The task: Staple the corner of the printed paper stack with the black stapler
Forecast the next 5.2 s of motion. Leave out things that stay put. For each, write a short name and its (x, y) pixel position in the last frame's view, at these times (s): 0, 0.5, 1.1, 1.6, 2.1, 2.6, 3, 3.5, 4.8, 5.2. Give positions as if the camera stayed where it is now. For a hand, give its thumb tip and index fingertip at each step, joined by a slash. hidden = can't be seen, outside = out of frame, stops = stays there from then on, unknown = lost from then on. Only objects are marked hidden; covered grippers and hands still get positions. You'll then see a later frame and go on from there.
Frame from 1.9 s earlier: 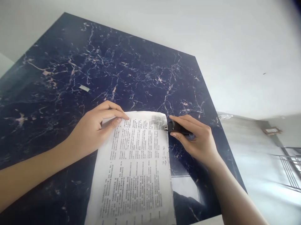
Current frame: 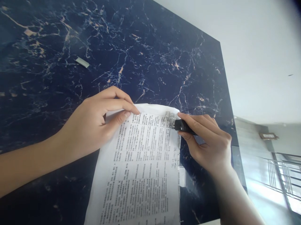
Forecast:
black stapler: (184, 127) (182, 126) (187, 126) (200, 119) (207, 113) (208, 112) (204, 112) (149, 132) (152, 129) (160, 134)
printed paper stack: (139, 164) (138, 165) (138, 164) (143, 165) (145, 166) (147, 153) stops
left hand: (131, 112)/(138, 114) (132, 112)/(139, 114) (132, 111)/(138, 113) (132, 112)/(138, 114) (131, 114)/(137, 111) (137, 143)/(150, 130) (140, 142)/(148, 121) (139, 144)/(141, 114) (81, 84)/(118, 85) (103, 84)/(144, 103)
right hand: (182, 129)/(178, 116) (182, 128)/(175, 118) (186, 129)/(179, 119) (205, 118)/(202, 107) (212, 115)/(211, 103) (207, 115)/(217, 98) (206, 118)/(211, 105) (157, 139)/(151, 125) (164, 141)/(164, 130) (175, 154)/(159, 177)

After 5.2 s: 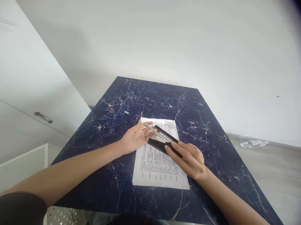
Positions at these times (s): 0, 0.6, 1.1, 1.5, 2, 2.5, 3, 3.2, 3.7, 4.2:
black stapler: (166, 141) (169, 136) (162, 140) stops
strip of staples: (127, 112) (127, 112) (127, 112) (127, 112) (130, 113) (134, 113) (139, 114) (138, 116) (147, 134) (147, 135)
strip of staples: hidden hidden hidden hidden (194, 106) (197, 121) hidden hidden hidden hidden
left hand: (142, 119)/(155, 124) (137, 121)/(138, 117) (154, 143)/(158, 135) (164, 164)/(150, 171) (138, 125)/(142, 124) (127, 117)/(126, 117) (138, 116)/(139, 112) (139, 119)/(139, 116) (146, 140)/(149, 136) (145, 140)/(147, 139)
right hand: (176, 152)/(164, 152) (172, 140)/(174, 136) (165, 144)/(169, 135) (170, 169)/(162, 170) (193, 113)/(193, 112) (197, 120)/(198, 119) (198, 124)/(195, 119) (198, 125)/(195, 121) (196, 126)/(192, 123) (195, 125)/(192, 123)

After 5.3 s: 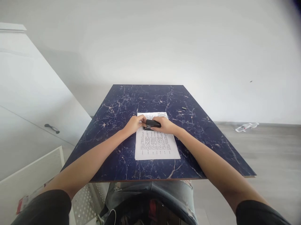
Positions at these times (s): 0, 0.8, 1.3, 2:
black stapler: (152, 125) (192, 126) stops
printed paper stack: (155, 136) (194, 136) stops
left hand: (145, 124)/(145, 124) (137, 119)/(139, 120) stops
right hand: (152, 128)/(153, 126) (192, 131)/(187, 125) (197, 115)/(198, 117) (198, 114)/(197, 117)

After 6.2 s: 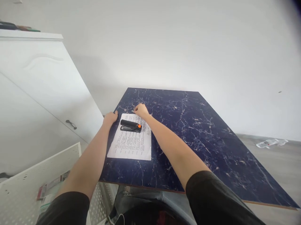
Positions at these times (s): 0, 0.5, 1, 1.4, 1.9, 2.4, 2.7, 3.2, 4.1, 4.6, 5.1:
black stapler: (131, 126) (131, 126) (131, 126) (131, 126) (131, 126) (130, 126) (149, 133) (157, 140) (187, 127) (185, 126) (184, 126)
printed paper stack: (132, 136) (132, 136) (132, 136) (132, 136) (132, 136) (132, 135) (152, 145) (165, 152) stops
left hand: (118, 111)/(114, 115) (118, 111)/(114, 116) (120, 110)/(114, 114) (118, 111)/(112, 115) (118, 111)/(113, 115) (119, 111)/(114, 115) (117, 110)/(112, 112) (154, 120)/(154, 120) (157, 123)/(156, 123) stops
right hand: (132, 109)/(133, 107) (189, 119)/(191, 123) (217, 123)/(218, 127) (214, 123)/(214, 127) (149, 134)/(150, 131) (133, 130)/(133, 126) (151, 138)/(151, 135) (159, 141)/(154, 136) (185, 128)/(180, 123) (185, 126)/(178, 122) (184, 127)/(177, 122)

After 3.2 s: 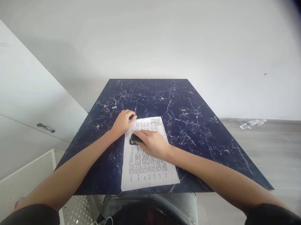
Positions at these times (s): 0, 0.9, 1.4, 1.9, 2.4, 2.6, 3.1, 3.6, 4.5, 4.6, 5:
black stapler: (138, 139) (171, 121) (169, 120) (168, 121) (168, 121) (168, 121) (168, 121) (168, 121) (164, 123) (164, 123) (169, 120)
printed paper stack: (148, 152) (146, 150) (146, 148) stops
left hand: (135, 116)/(136, 116) (139, 120)/(138, 120) stops
right hand: (139, 142)/(134, 136) (169, 123)/(163, 117) (169, 121)/(161, 116) (168, 121)/(160, 117) (168, 121)/(160, 117) (168, 122)/(160, 117) (167, 122)/(160, 118) (167, 122)/(160, 117) (171, 126)/(157, 116) (171, 127)/(156, 117) (172, 122)/(161, 113)

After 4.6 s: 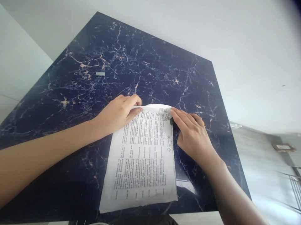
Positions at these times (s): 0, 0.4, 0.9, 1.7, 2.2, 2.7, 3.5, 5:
black stapler: (175, 122) (184, 121) (190, 117) (159, 130) (157, 126) (157, 124) (157, 126) (153, 131)
printed paper stack: (142, 156) (142, 156) (142, 158) (149, 146) stops
left hand: (141, 110)/(140, 109) (141, 110)/(139, 109) (140, 110)/(142, 106) (146, 138)/(153, 108) (147, 141)/(154, 115) (147, 130)/(152, 116) (130, 88)/(147, 97) (150, 155)/(156, 154)
right hand: (184, 130)/(167, 111) (188, 125)/(178, 108) (198, 121)/(191, 105) (175, 135)/(171, 124) (163, 132)/(160, 118) (178, 129)/(170, 123) (164, 134)/(163, 123) (155, 138)/(156, 127)

